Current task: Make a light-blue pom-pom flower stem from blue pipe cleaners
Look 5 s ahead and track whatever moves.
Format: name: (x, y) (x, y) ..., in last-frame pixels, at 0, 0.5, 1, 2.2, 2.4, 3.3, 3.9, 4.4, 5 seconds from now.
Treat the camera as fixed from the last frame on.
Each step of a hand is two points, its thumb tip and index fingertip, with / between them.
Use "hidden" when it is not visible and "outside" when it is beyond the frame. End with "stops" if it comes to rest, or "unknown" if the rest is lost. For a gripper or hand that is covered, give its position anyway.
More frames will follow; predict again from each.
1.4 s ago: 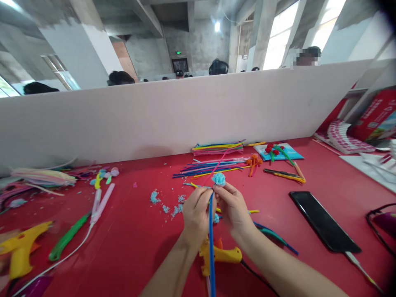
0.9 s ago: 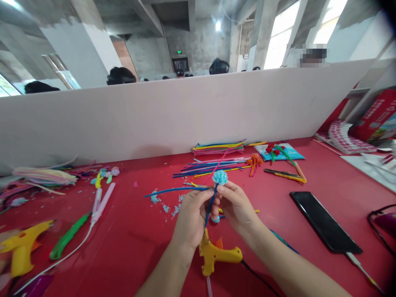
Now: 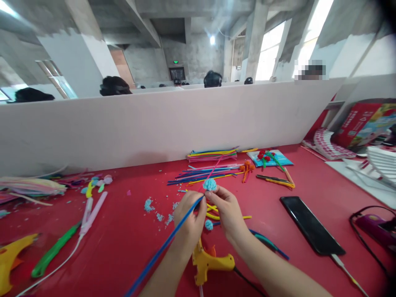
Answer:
light-blue pom-pom flower with blue pipe cleaner stem: (208, 190) (213, 193) (206, 186) (209, 185) (211, 185) (210, 187) (212, 190) (206, 220) hidden
left hand: (204, 200)/(206, 200) (208, 197)/(210, 205) (202, 192)/(204, 198) (204, 197)/(207, 196) (207, 201)/(210, 197) (205, 198)/(208, 197) (207, 194)/(209, 203) (203, 235)/(200, 251) unknown
right hand: (208, 193)/(208, 196) (214, 197)/(213, 199) (211, 191)/(211, 193) (208, 192)/(210, 195) (211, 190)/(214, 194) (210, 192)/(213, 194) (212, 194)/(212, 198) (223, 233)/(228, 230) unknown

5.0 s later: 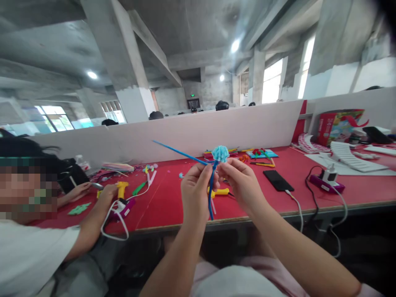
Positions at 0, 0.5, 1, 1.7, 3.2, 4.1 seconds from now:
light-blue pom-pom flower with blue pipe cleaner stem: (217, 161) (223, 180) (231, 191) (243, 248) (229, 221) (229, 218)
left hand: (211, 165)/(212, 175) (209, 198)/(214, 205) (221, 209)/(228, 210) (235, 266)/(245, 267) (221, 237)/(225, 235) (223, 227)/(225, 233)
right hand: (223, 164)/(223, 169) (217, 195)/(219, 189) (227, 201)/(230, 198) (241, 255)/(242, 249) (227, 233)/(230, 230) (231, 229)/(231, 222)

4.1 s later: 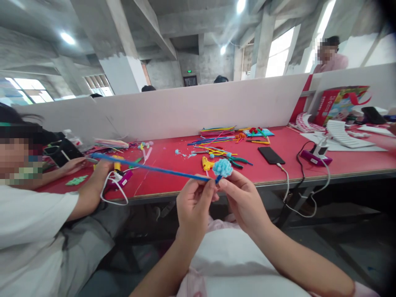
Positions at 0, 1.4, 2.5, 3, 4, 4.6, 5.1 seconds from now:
left hand: (213, 184)/(215, 189) (214, 185)/(215, 188) (218, 184)/(222, 189) (214, 182)/(217, 184) (215, 186)/(218, 197) (211, 190)/(216, 188) (215, 186)/(218, 198)

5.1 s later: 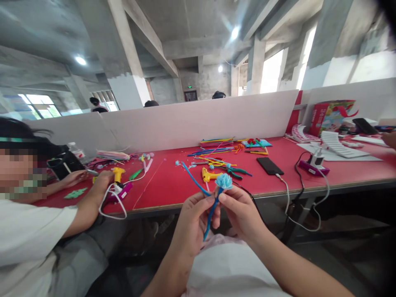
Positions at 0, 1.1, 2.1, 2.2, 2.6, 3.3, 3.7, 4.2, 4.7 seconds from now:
left hand: (214, 197)/(217, 209) (215, 197)/(217, 202) (214, 197)/(217, 204) (214, 198)/(217, 207) (213, 196)/(215, 199) (214, 196)/(216, 208) (213, 202)/(217, 199) (212, 197)/(217, 207) (211, 200)/(214, 199)

